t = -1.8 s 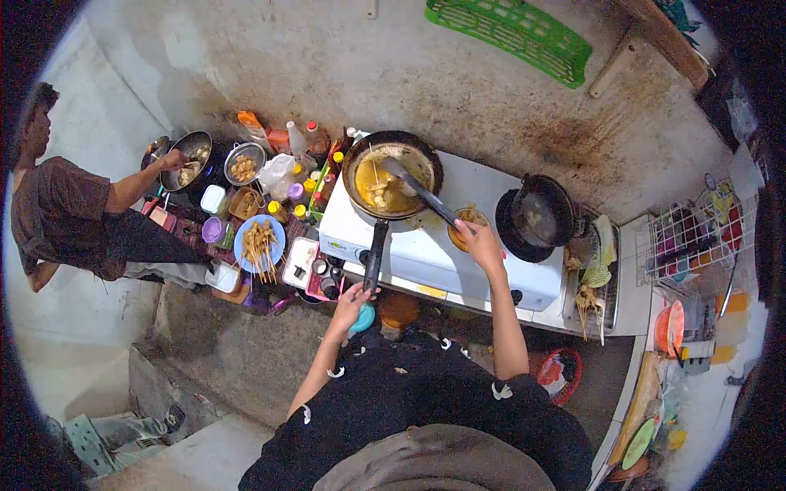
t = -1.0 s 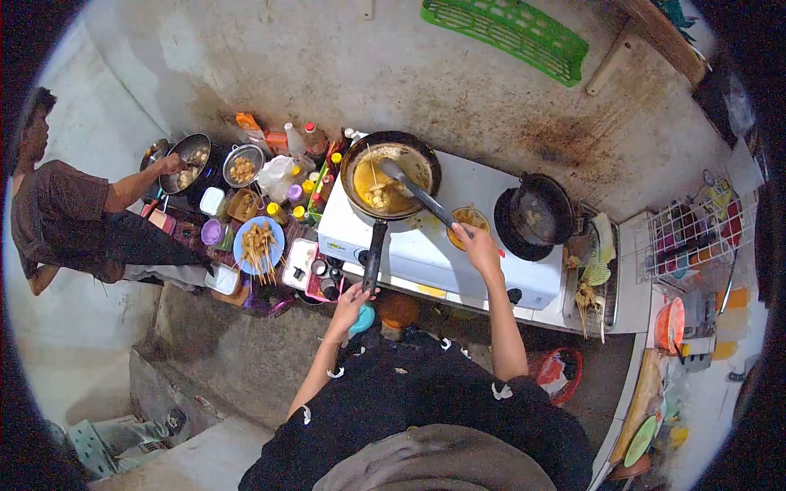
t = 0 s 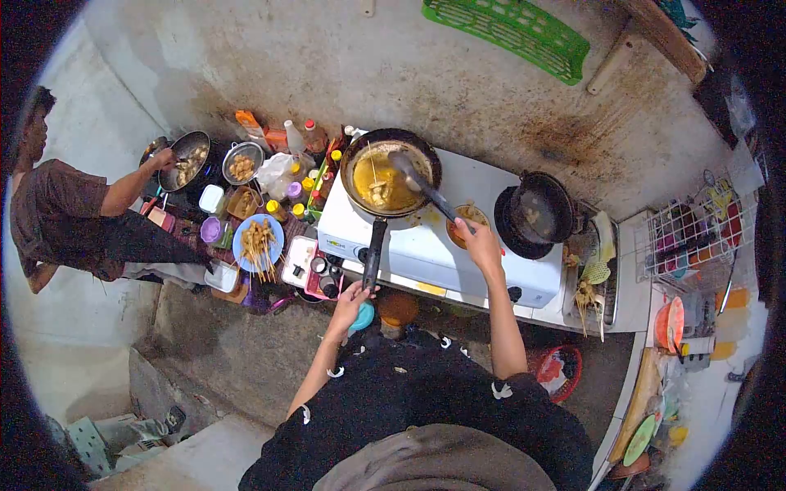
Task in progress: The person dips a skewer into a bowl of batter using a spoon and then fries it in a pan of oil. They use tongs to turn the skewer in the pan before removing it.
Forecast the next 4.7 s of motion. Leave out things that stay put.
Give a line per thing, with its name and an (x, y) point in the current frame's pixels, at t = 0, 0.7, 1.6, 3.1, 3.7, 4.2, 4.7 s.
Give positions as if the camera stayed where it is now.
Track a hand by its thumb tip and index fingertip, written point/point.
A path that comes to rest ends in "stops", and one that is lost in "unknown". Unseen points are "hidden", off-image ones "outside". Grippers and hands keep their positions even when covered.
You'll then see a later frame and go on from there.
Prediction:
right hand: (459, 221)/(464, 223) (459, 222)/(462, 226) (458, 221)/(463, 223) (450, 253)/(449, 253) (444, 256)/(432, 265) (432, 246)/(434, 249) (442, 233)/(437, 251)

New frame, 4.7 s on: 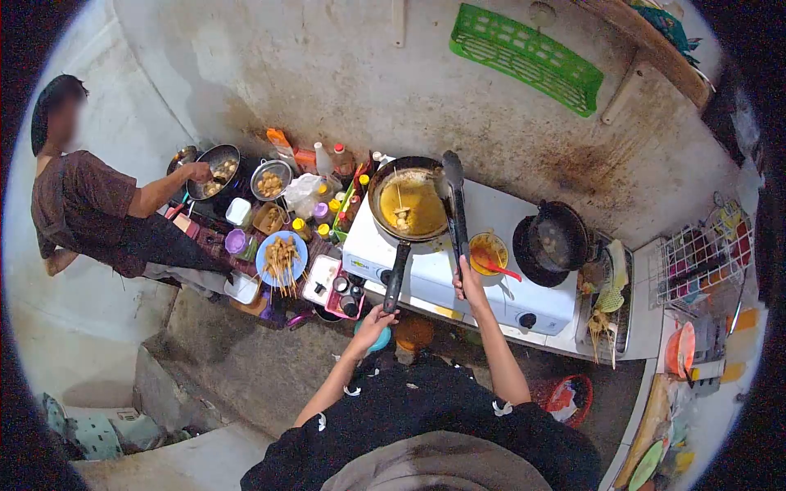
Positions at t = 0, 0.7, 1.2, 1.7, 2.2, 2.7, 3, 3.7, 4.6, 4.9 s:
black kitchen tongs: (458, 211) (458, 220) (441, 229) (446, 224) (443, 221) (442, 221) (439, 226) (453, 218) (443, 219) (444, 220)
left hand: (393, 317)/(393, 308) (384, 312)/(379, 299) (391, 315)/(390, 302) (392, 307)/(396, 309) stops
right hand: (462, 258)/(457, 274) (474, 262)/(478, 267) (465, 254)/(479, 265) (466, 244)/(479, 268) (464, 242)/(480, 262) (463, 244)/(475, 264) (469, 245)/(482, 265) (480, 235)/(495, 251) (474, 238)/(486, 254) (472, 241)/(482, 254)

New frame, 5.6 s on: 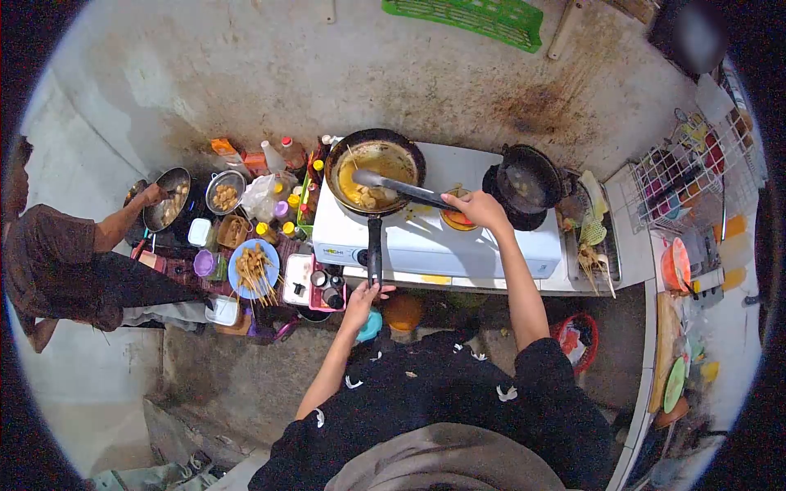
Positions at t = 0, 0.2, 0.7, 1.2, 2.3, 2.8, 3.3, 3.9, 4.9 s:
black kitchen tongs: (407, 189) (410, 189) (412, 185) (410, 181) (407, 187) (398, 169) (386, 147) (424, 161) (426, 197)
battered food skewer: (365, 191) (365, 191) (365, 191) (365, 191) (365, 191) (367, 188) (367, 181) (366, 158) (371, 187)
right hand: (445, 200)/(461, 213) (446, 199)/(465, 209) (447, 198)/(461, 211) (442, 195)/(459, 213) (439, 201)/(452, 218) (414, 182)/(432, 173) (401, 162)/(417, 150) (449, 191)/(463, 176) (453, 213)/(468, 201)

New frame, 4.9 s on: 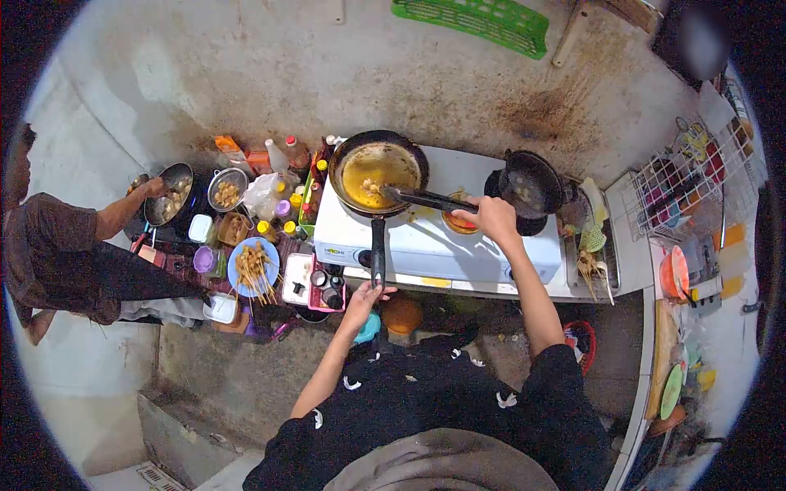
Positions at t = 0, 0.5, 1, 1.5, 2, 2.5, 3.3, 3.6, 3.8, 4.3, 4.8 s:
black kitchen tongs: (430, 199) (405, 191) (398, 179) (399, 176) (416, 175) (400, 181) (415, 174) (406, 172) (405, 166) (401, 163) (397, 159)
battered food skewer: (375, 188) (362, 179) stops
right hand: (456, 215)/(471, 204) (433, 200)/(443, 208) (420, 197)/(431, 181) (418, 192)/(429, 177) (438, 190)/(450, 189) (419, 198)/(431, 182) (442, 190)/(457, 199) (436, 191)/(449, 202) (433, 186)/(442, 197) (427, 182)/(439, 197) (423, 177)/(437, 194)

